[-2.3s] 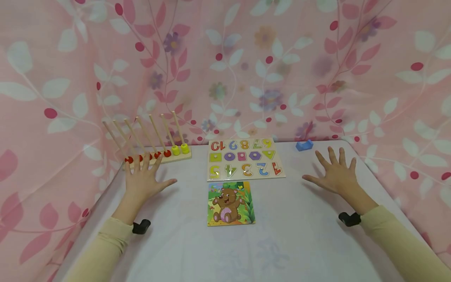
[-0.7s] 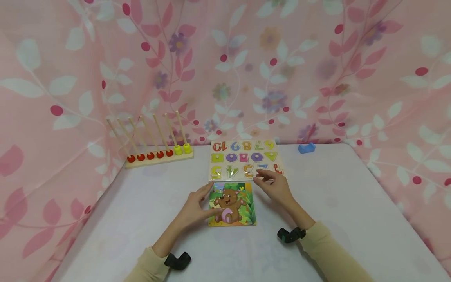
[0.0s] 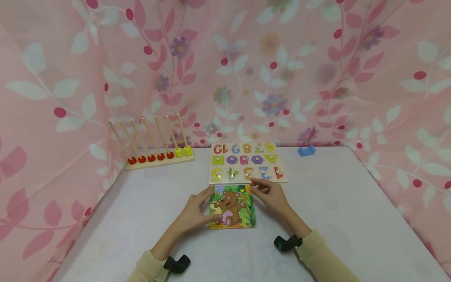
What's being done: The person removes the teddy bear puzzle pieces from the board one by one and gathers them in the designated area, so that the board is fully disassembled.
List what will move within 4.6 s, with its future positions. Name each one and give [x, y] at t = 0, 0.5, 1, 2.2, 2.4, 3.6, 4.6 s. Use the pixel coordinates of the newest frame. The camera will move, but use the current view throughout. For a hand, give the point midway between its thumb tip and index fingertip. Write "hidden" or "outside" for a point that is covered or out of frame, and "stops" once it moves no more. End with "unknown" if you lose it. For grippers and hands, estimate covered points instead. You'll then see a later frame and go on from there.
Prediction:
left hand: [216, 201] [217, 207] [216, 208] [236, 205] stops
right hand: [250, 185] [246, 191] [244, 196] [243, 194] stops

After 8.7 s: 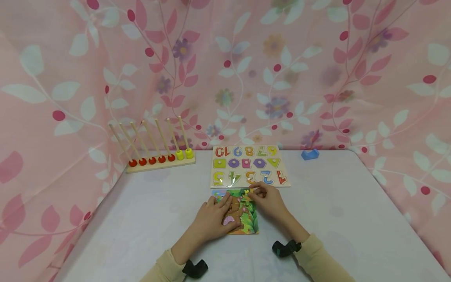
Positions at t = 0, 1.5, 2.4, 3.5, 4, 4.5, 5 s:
green jigsaw piece with yellow bird: [247, 195] [316, 193] stops
left hand: [235, 212] [235, 212] [234, 210] [224, 215] stops
right hand: [248, 192] [320, 190] [320, 192] [316, 197] [312, 178] [242, 189] [236, 198]

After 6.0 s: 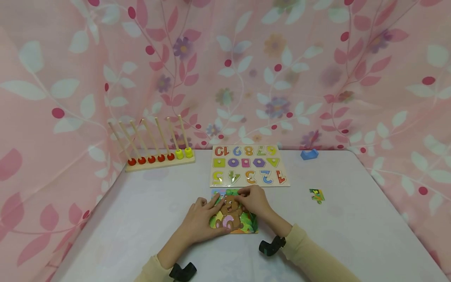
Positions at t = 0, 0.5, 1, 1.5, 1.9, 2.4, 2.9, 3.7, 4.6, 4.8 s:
brown and green bear-head jigsaw piece: [231, 195] [231, 195] [231, 195] [232, 195] [232, 194] [232, 194] [235, 194] [296, 187] [298, 192] [298, 192]
right hand: [234, 197] [234, 198] [235, 199] [236, 196] [236, 195] [236, 196] [239, 194] [301, 189] stops

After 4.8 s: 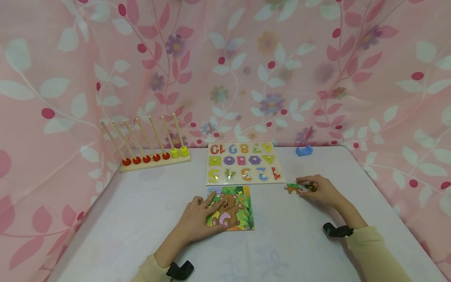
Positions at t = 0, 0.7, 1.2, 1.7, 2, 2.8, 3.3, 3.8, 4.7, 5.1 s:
right hand: [297, 188] [297, 188] [297, 188] [292, 180] [262, 179] [218, 192] stops

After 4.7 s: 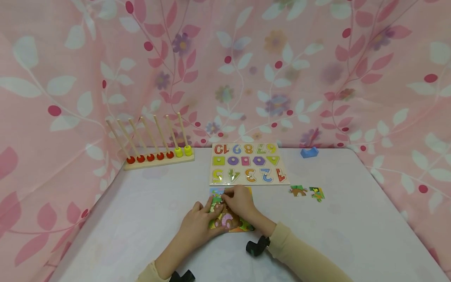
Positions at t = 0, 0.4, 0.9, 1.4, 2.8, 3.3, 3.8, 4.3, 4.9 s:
blue and green corner jigsaw piece: [217, 194] [217, 194] [218, 195] [221, 195] [279, 192] stops
left hand: [224, 219] [224, 220] [224, 219] [224, 219] [225, 218] [224, 218] [224, 218] [233, 222] [233, 220]
right hand: [220, 196] [221, 194] [220, 197] [225, 194] [282, 191] [285, 187] [250, 196] [242, 206] [244, 209]

